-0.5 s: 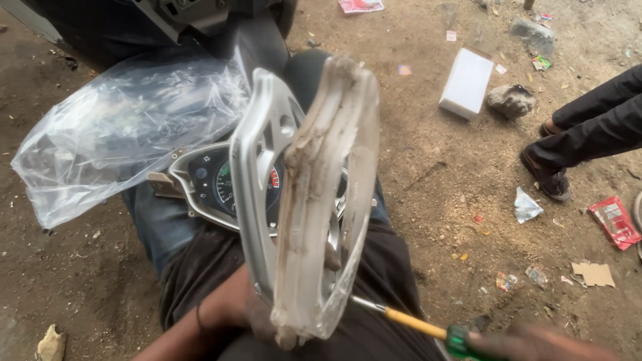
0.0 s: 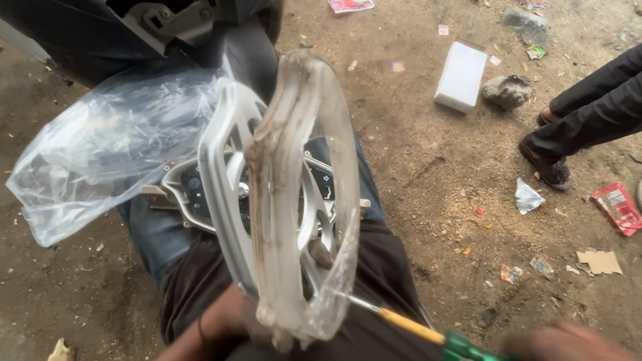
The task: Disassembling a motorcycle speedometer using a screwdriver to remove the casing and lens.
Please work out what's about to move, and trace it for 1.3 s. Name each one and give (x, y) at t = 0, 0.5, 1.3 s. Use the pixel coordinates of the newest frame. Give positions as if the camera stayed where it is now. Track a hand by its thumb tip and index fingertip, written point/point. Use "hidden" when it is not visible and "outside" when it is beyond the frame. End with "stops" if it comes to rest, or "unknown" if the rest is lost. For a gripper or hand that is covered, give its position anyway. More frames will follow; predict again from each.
screwdriver with green handle and yellow shaft: hidden (574, 197) (362, 110)
dirty clear plastic speedometer lens: (301, 199) (302, 203) (428, 238)
silver speedometer bezel: (231, 191) (228, 196) (239, 235)
left hand: (290, 336)/(307, 292) (280, 345)/(307, 276) (320, 322)/(334, 252)

